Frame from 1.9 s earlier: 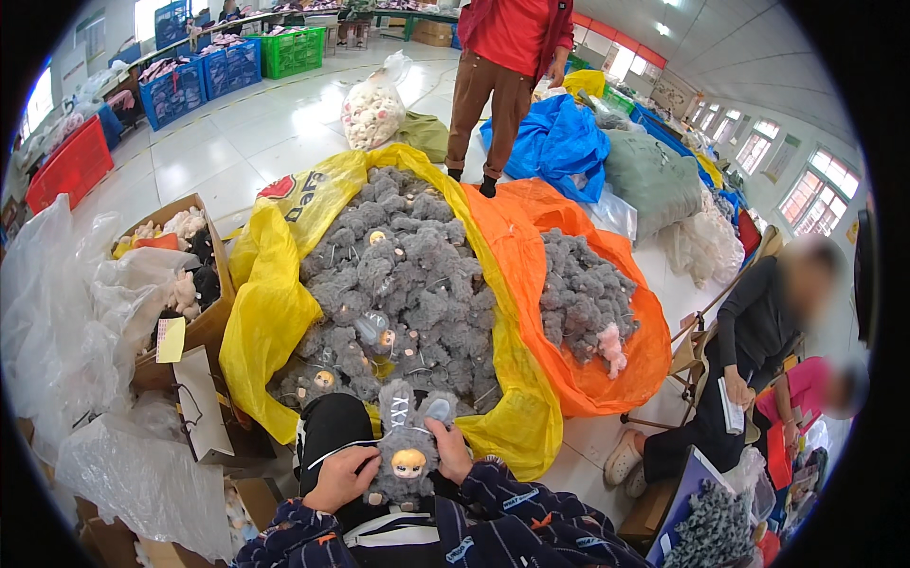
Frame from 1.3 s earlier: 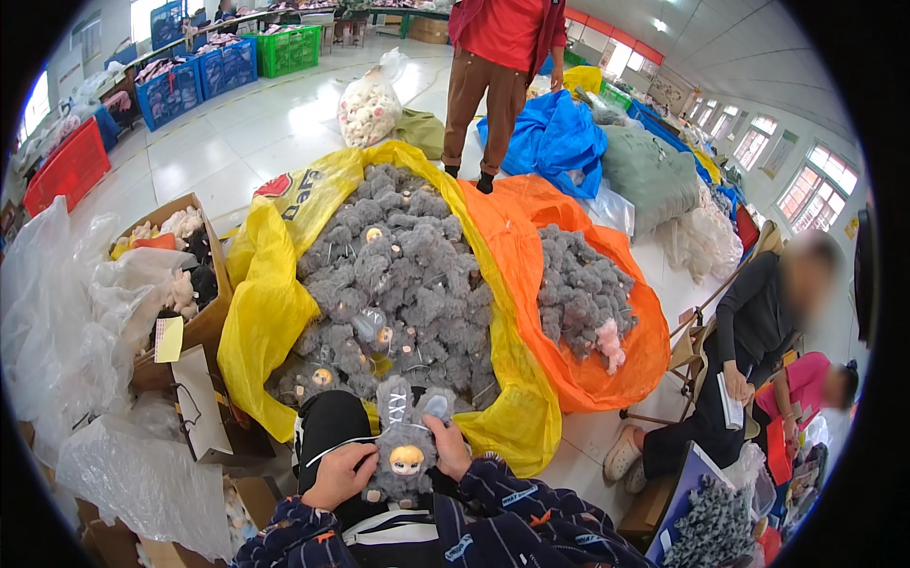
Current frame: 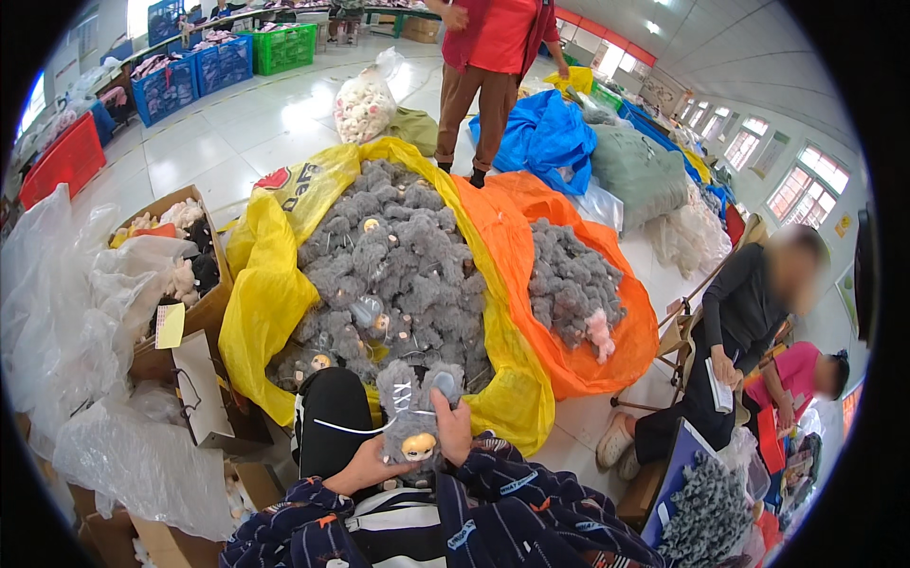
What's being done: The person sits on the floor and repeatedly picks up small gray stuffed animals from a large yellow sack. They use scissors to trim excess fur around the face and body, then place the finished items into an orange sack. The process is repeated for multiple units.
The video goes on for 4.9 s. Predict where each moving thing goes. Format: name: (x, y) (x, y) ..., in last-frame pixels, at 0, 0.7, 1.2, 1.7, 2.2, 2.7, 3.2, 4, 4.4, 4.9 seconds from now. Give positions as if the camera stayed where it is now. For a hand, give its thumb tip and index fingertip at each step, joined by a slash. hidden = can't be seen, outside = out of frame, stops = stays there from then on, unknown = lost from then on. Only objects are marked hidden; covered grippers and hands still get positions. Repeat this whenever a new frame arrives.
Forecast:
gray plush bunny doll: (414, 429) (377, 411) (381, 410) (372, 406) (374, 407) (369, 395) (366, 394) (355, 397) (358, 395) (371, 403)
small thread scissors: hidden hidden hidden (431, 420) (439, 415) (447, 410) (414, 438) (414, 417) (417, 415) (422, 458)
left hand: (415, 466)/(410, 440) (392, 440)/(391, 422) (390, 439)/(387, 421) (389, 437)/(386, 417) (384, 438)/(387, 416) (383, 424)/(382, 406) (381, 421)/(378, 402) (366, 422)/(370, 410) (363, 424)/(369, 412) (373, 426)/(378, 414)
right hand: (436, 393)/(429, 393) (408, 442)/(407, 428) (412, 437)/(407, 427) (414, 432)/(405, 423) (413, 458)/(405, 438) (427, 414)/(423, 417) (408, 443)/(413, 431) (410, 423)/(396, 416) (412, 420)/(403, 415) (411, 424)/(395, 427)

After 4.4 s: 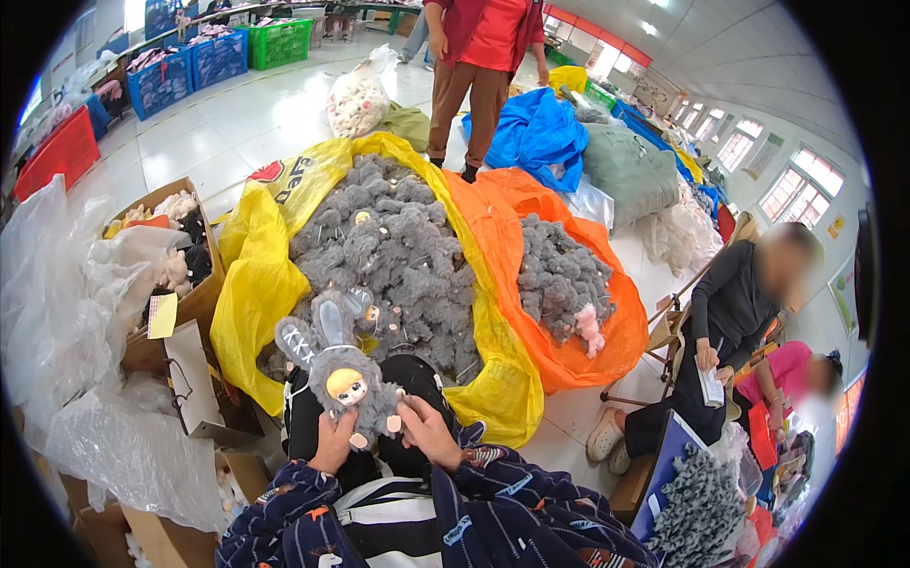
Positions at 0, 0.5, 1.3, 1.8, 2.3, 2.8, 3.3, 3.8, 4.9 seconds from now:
gray plush bunny doll: (347, 382) (360, 390) (345, 382) (343, 388) (349, 389) (349, 388) (461, 324) hidden hidden
small thread scissors: (405, 402) (410, 446) (413, 439) (418, 412) (434, 422) (438, 399) (467, 385) (486, 375) hidden
left hand: (352, 411)/(358, 400) (362, 413)/(367, 401) (349, 398)/(348, 373) (356, 406)/(355, 385) (329, 388)/(350, 379) (338, 390)/(351, 380) (377, 433)/(358, 378) (338, 563)/(406, 532) (365, 366)/(369, 360)
right hand: (401, 407)/(391, 402) (400, 412)/(384, 415) (402, 441)/(398, 405) (397, 425)/(398, 400) (405, 424)/(402, 413) (407, 416)/(406, 412) (501, 360)/(483, 356) (478, 356)/(473, 357) (345, 329)/(349, 326)

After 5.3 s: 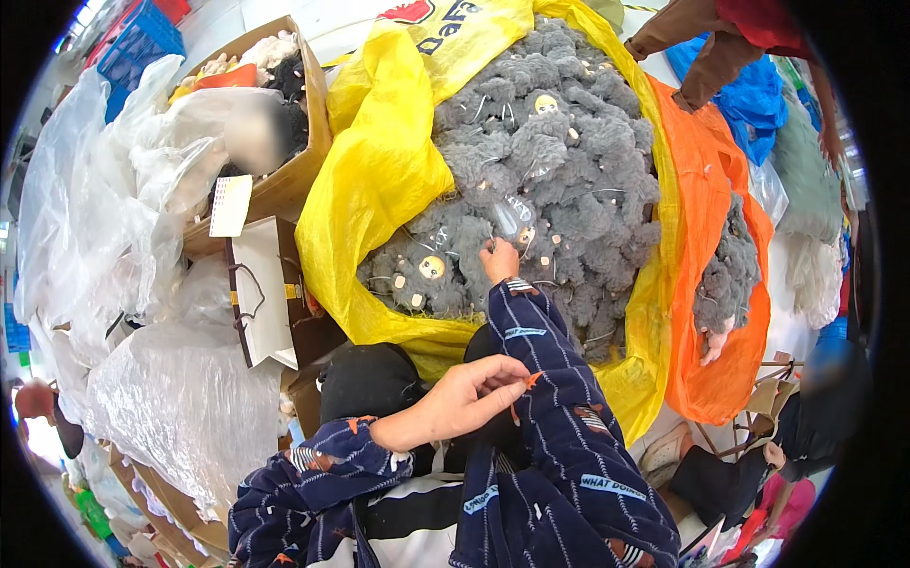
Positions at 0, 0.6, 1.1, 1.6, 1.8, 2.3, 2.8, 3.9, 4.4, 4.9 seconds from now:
gray plush bunny doll: (476, 234) (519, 331) (512, 401) (524, 406) (526, 401) (499, 349) (492, 335) (459, 333) (736, 312) (725, 340)
small thread scissors: hidden (602, 382) (590, 452) (596, 449) (603, 452) (580, 456) (536, 456) (532, 471) hidden hidden
left hand: (521, 390)/(528, 377) (458, 337)/(498, 337) (500, 479)/(519, 443) (502, 485)/(519, 449) (502, 481)/(519, 447) (493, 442)/(499, 410) (493, 439)/(496, 408) (473, 441)/(480, 399) (461, 391)/(495, 391) (490, 417)/(501, 411)
right hand: (484, 247)/(489, 244) (567, 379)/(569, 377) (560, 451)/(570, 431) (554, 455)/(556, 432) (556, 452)/(565, 428) (555, 452)/(556, 440) (518, 456)/(528, 446) (493, 478)/(520, 442) (690, 376)/(691, 361) (555, 354)/(565, 348)

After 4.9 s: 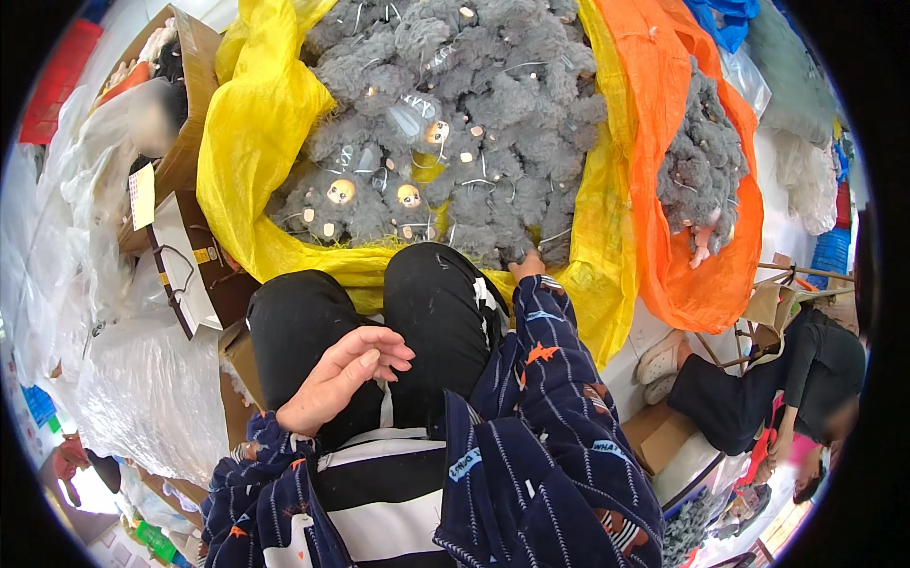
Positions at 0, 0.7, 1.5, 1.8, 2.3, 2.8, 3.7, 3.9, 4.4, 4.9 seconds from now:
gray plush bunny doll: (712, 228) (700, 271) stops
gray plush bunny doll: (495, 239) (492, 238) (413, 329) (434, 362) (433, 347) (389, 321) (363, 312) (373, 306) (368, 304) (346, 310)
small thread scissors: hidden hidden (507, 350) (514, 353) (559, 338) (501, 373) (465, 380) (470, 380) (449, 386) hidden
left hand: (371, 351)/(397, 340) (380, 354)/(403, 341) (405, 407)/(422, 354) (424, 422)/(423, 373) (426, 403)/(420, 357) (399, 383)/(395, 335) (390, 391)/(404, 362) (393, 382)/(400, 358) (391, 376)/(399, 356) (332, 359)/(355, 315)
right hand: (512, 261)/(524, 253) (520, 251)/(527, 253) (478, 365)/(469, 341) (463, 360)/(466, 334) (502, 334)/(503, 326) (457, 373)/(450, 360) (430, 393)/(434, 375) (441, 389)/(442, 375) (417, 400)/(425, 374) (417, 398)/(408, 394)

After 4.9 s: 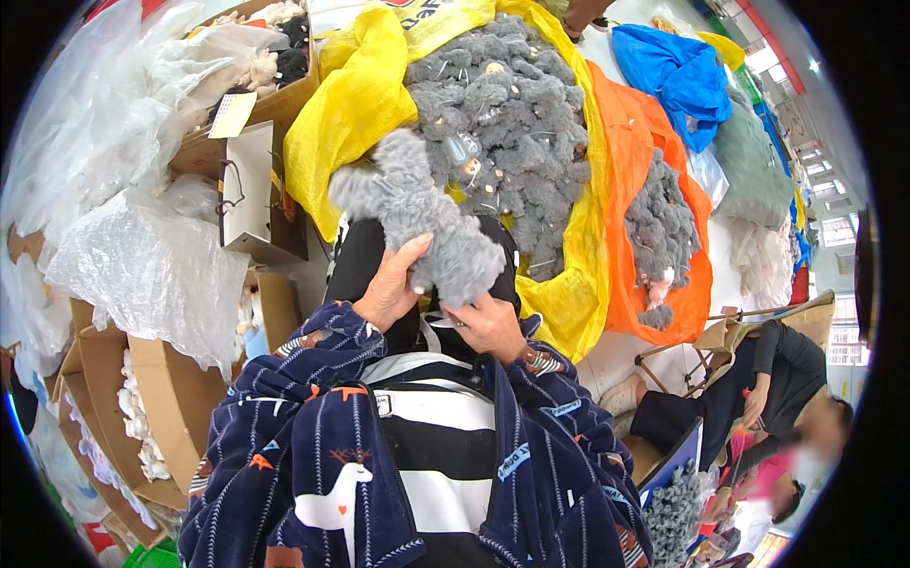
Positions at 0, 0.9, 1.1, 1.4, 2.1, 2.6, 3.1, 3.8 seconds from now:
gray plush bunny doll: (424, 224) (650, 217) hidden hidden hidden hidden hidden hidden
large yellow sack: (459, 145) (459, 145) (459, 145) (459, 145) (448, 155) (445, 165) (527, 115) (494, 129)
left hand: (420, 238)/(436, 223) (431, 232)/(439, 221) (444, 245)/(452, 238) (438, 265)/(448, 259) (341, 203)/(304, 188) (321, 214)/(325, 214) (411, 22)/(420, 26) (363, 87)/(381, 90)
right hand: (454, 316)/(451, 306) (637, 266)/(630, 256) (588, 239)/(586, 232) (461, 250)/(462, 247) (472, 260)/(467, 257) (497, 281)/(498, 280) (697, 169)/(683, 155) (690, 184)/(680, 178)

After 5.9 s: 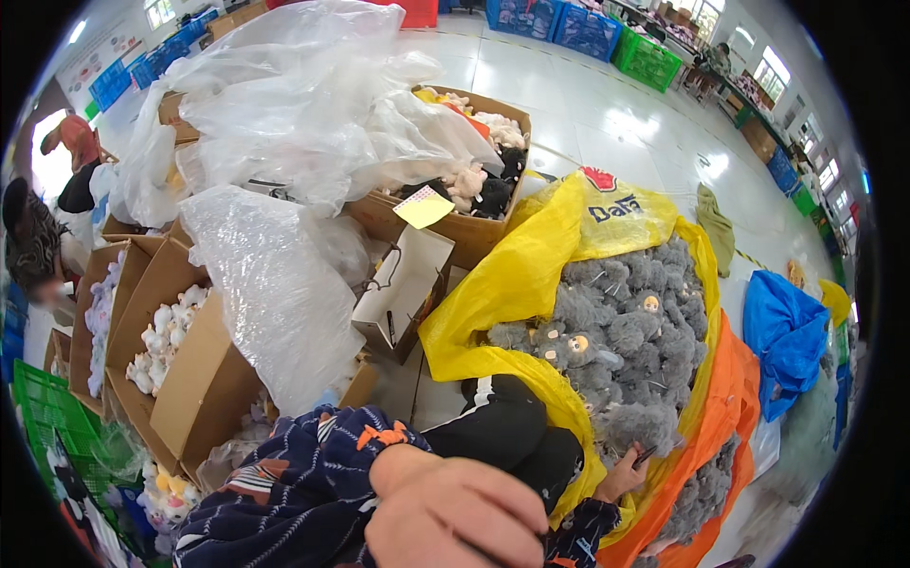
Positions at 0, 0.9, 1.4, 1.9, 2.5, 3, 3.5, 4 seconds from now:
gray plush bunny doll: (638, 429) (547, 479) (518, 490) stops
small thread scissors: (643, 457) (605, 504) (575, 497) (574, 498) (555, 476) (552, 460) (580, 463) (573, 480)
left hand: outside (515, 511)/(537, 486) (543, 463)/(547, 455) (541, 444)/(558, 434) (536, 437)/(547, 433) (535, 449)/(549, 439) stops
right hand: (631, 451)/(632, 447) (582, 496)/(593, 484) (554, 479)/(558, 469) (552, 480)/(559, 468) (544, 467)/(554, 458) (541, 457)/(555, 449) (552, 456)/(551, 457) (563, 469)/(575, 460)

